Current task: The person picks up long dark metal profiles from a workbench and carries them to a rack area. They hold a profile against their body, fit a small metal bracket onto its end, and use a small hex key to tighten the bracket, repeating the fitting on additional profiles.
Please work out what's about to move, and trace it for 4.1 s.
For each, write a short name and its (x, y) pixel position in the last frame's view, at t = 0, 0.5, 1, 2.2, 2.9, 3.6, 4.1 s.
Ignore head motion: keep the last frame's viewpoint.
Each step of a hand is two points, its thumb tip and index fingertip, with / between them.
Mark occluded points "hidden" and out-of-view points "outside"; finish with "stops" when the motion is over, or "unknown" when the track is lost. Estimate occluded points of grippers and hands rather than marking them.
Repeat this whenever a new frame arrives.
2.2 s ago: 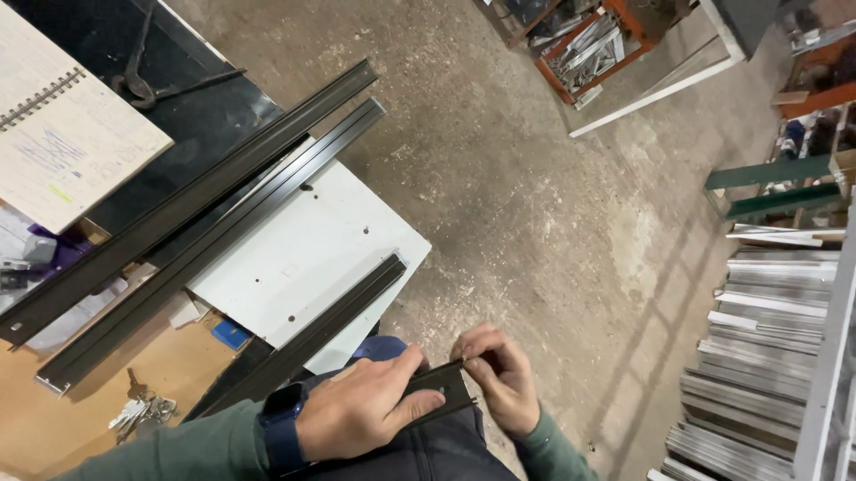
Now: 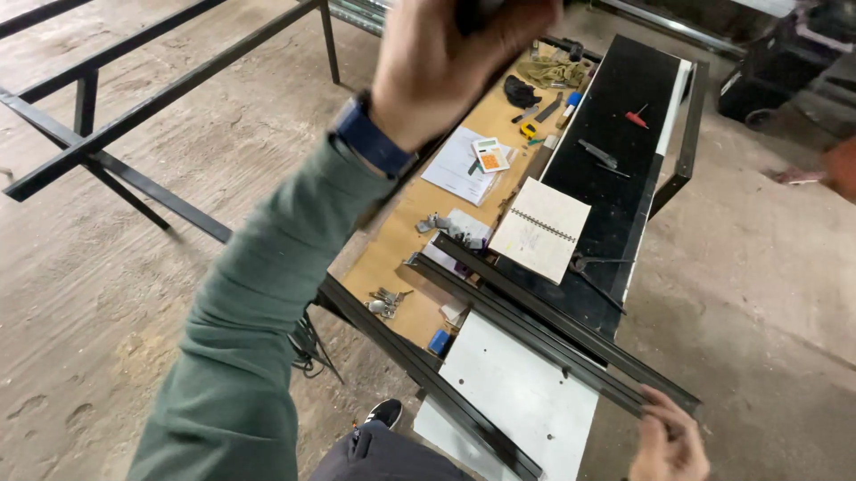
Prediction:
long dark metal profile: (475, 13) (440, 302) (441, 350) (456, 355) stops
left hand: (525, 55)/(512, 29) (379, 223)/(397, 237) (396, 287)/(391, 292) (519, 437)/(553, 427) stops

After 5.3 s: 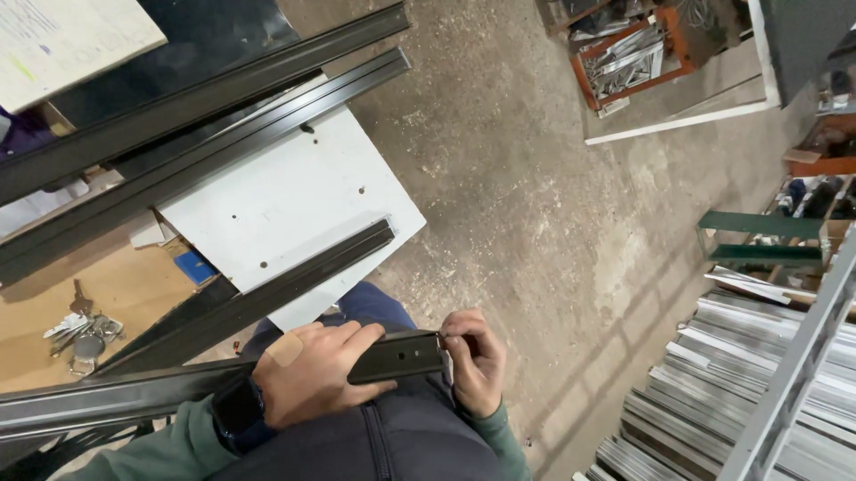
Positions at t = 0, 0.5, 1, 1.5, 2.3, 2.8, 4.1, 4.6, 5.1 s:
long dark metal profile: (187, 387) (186, 389) (185, 385) (183, 383) (168, 389) (340, 376) (319, 357) (313, 358) (313, 364)
small thin metal tool: (443, 339) (446, 337) (442, 337) (442, 355) (453, 362) (448, 383) (428, 359) (424, 352) (447, 319)
left hand: (389, 390)/(379, 338) (389, 389)/(378, 334) (386, 389)/(379, 332) (383, 387)/(380, 330) (380, 389)/(380, 332) (400, 383)/(429, 348) (406, 349)/(436, 335) (399, 357)/(432, 331) (397, 361)/(434, 331)
right hand: (457, 335)/(456, 333) (444, 342)/(447, 335) (459, 338)/(456, 331) (454, 354)/(456, 350) (474, 361)/(497, 369) (455, 386)/(469, 390) (444, 353)/(461, 374) (440, 360)/(458, 390) (454, 344)/(470, 366)

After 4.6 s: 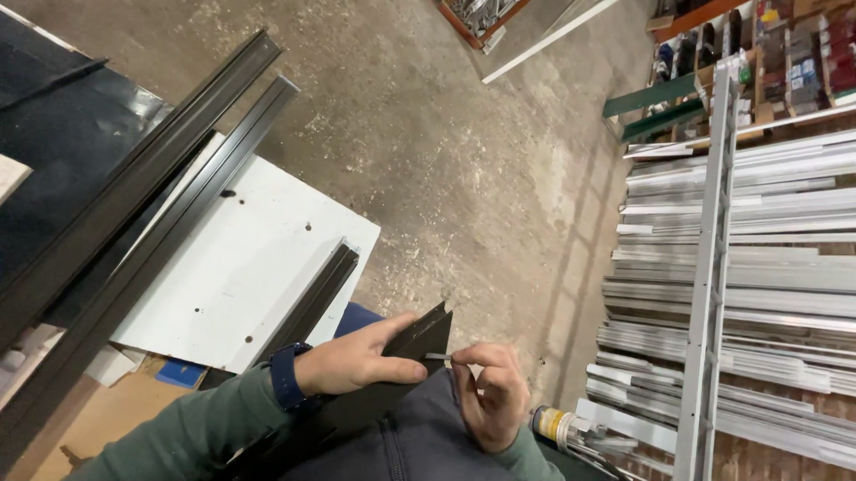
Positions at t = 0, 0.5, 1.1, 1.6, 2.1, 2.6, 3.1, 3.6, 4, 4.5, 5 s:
long dark metal profile: (348, 412) (350, 416) (349, 426) (418, 366) (419, 369) (424, 366) stops
small thin metal tool: (440, 357) (446, 320) (457, 327) (465, 332) (463, 345) (462, 344) (463, 338) (474, 342) (459, 341) (465, 342) (476, 335)
left hand: (422, 373)/(438, 332) (421, 378)/(439, 331) (427, 395)/(430, 341) (430, 400)/(432, 353) (434, 407)/(425, 358) (438, 405)/(429, 359) (435, 400)/(428, 357) stops
right hand: (457, 356)/(483, 375) (462, 337)/(484, 352) (469, 344)/(460, 319) (465, 333)/(470, 322) (461, 352)/(462, 332) (464, 351)/(467, 343) (478, 346)/(479, 334) (485, 349)/(487, 341) (462, 353)/(470, 345) (472, 346)/(473, 338) (496, 339)/(488, 325)

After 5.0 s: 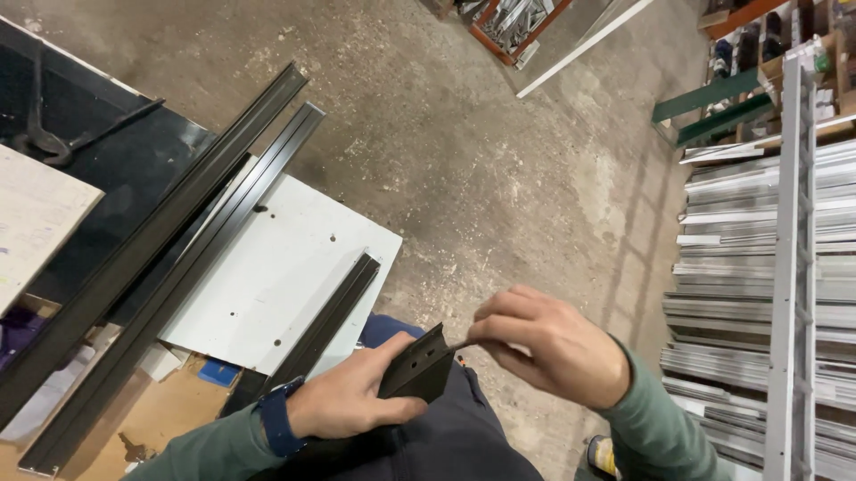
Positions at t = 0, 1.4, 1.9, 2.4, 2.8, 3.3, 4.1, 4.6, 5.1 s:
long dark metal profile: (412, 371) (323, 450) (408, 349) outside outside (10, 464) (5, 360) stops
long dark metal profile: (321, 329) (321, 329) (321, 329) (321, 329) outside outside outside outside outside
small thin metal tool: (461, 345) hidden (456, 290) (390, 272) hidden hidden (363, 270) (362, 317) (363, 328)
left hand: (419, 408)/(424, 365) (413, 382)/(421, 341) (406, 355)/(390, 308) (331, 281)/(310, 260) (249, 293)/(201, 261) (141, 334)/(94, 317) (304, 380)/(263, 362) (307, 373)/(257, 359) (307, 371)/(259, 358)
right hand: (483, 349)/(474, 335) (445, 325)/(444, 307) (454, 296)/(437, 292) (390, 300)/(378, 262) (346, 282)/(324, 261) (341, 259)/(315, 239) (351, 284)/(366, 273) (365, 317)/(351, 317) (361, 317)/(362, 316)

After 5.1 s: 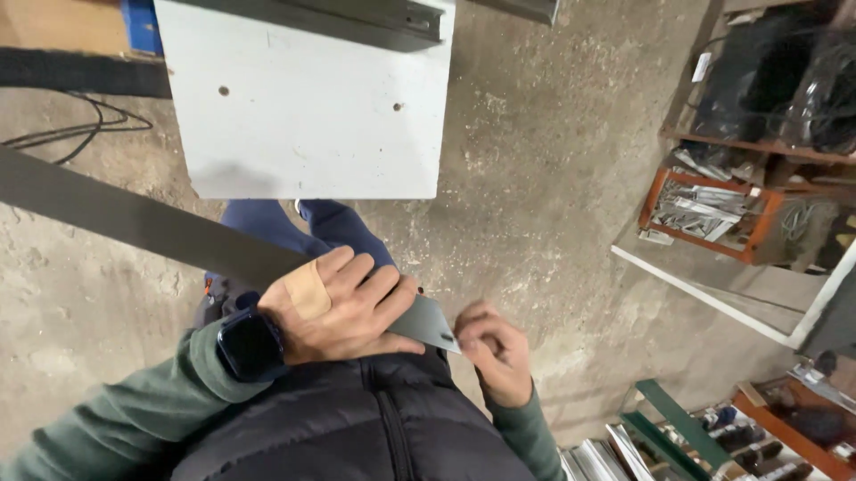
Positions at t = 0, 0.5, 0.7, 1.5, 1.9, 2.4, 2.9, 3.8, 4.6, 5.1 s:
long dark metal profile: (201, 243) (164, 241) (136, 235) (190, 232) (218, 232) (222, 239) hidden (462, 419) (430, 393) (462, 422)
small thin metal tool: (451, 339) (450, 322) (458, 338) (452, 350) (475, 345) (432, 300) (477, 254) (395, 361) (387, 339) (398, 379)
left hand: (416, 346)/(399, 279) (417, 348)/(402, 277) (417, 351)/(404, 278) (413, 345)/(396, 273) (411, 343)/(399, 269) (411, 343)/(402, 271) (408, 338)/(415, 251) (370, 328)/(332, 307) (351, 327)/(316, 306) (376, 306)/(347, 325)
right hand: (462, 334)/(461, 331) (468, 330)/(470, 325) (469, 327)/(469, 324) (464, 343)/(470, 340) (493, 343)/(520, 344) (461, 315)/(492, 325) (448, 285)/(475, 255) (401, 365)/(410, 365) (402, 360)/(432, 396) (406, 384)/(423, 395)

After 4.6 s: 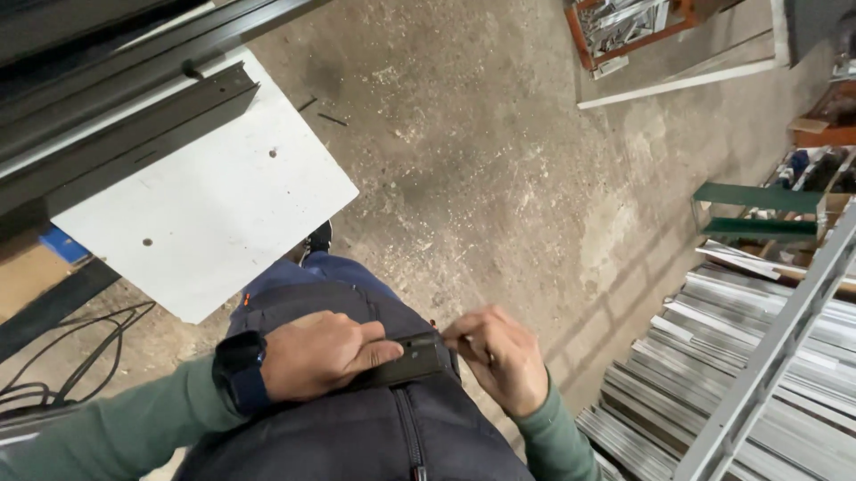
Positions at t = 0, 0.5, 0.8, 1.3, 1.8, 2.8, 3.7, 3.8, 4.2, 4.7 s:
long dark metal profile: (395, 363) (348, 365) (351, 345) (342, 342) (339, 338) (358, 337) (370, 360) stops
small thin metal tool: (431, 339) (470, 359) (455, 349) (452, 327) (447, 311) (471, 313) (434, 350) stops
left hand: (397, 351)/(367, 355) (402, 324)/(399, 352) (421, 302)/(404, 350) (425, 292)/(403, 345) (419, 285)/(398, 343) (400, 302)/(405, 331) (383, 339)/(377, 340) stops
right hand: (455, 345)/(491, 354) (480, 359)/(498, 357) (456, 352)/(465, 353) (457, 324)/(479, 338) (466, 315)/(490, 336) (484, 328)/(505, 325) (458, 352)/(484, 368) (455, 358)/(481, 373) (452, 350)/(485, 373) (445, 357)/(466, 354)

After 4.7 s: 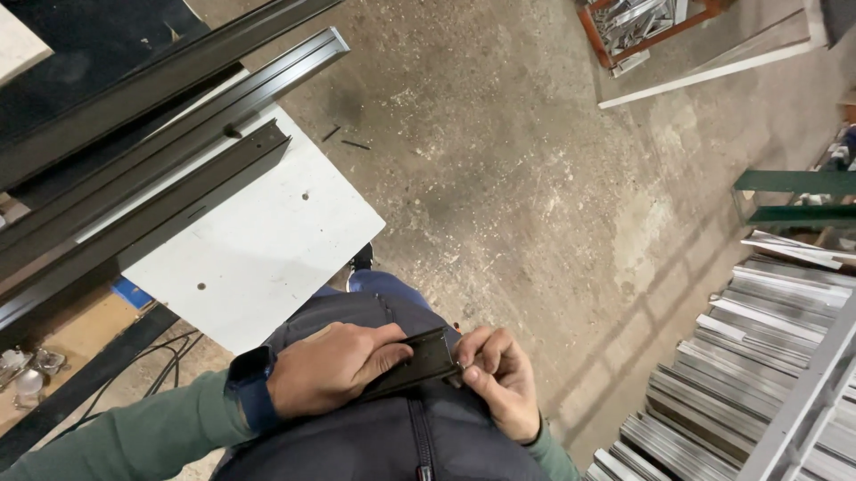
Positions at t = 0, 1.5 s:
right hand: (471, 370)/(492, 367) (491, 361)/(501, 346)

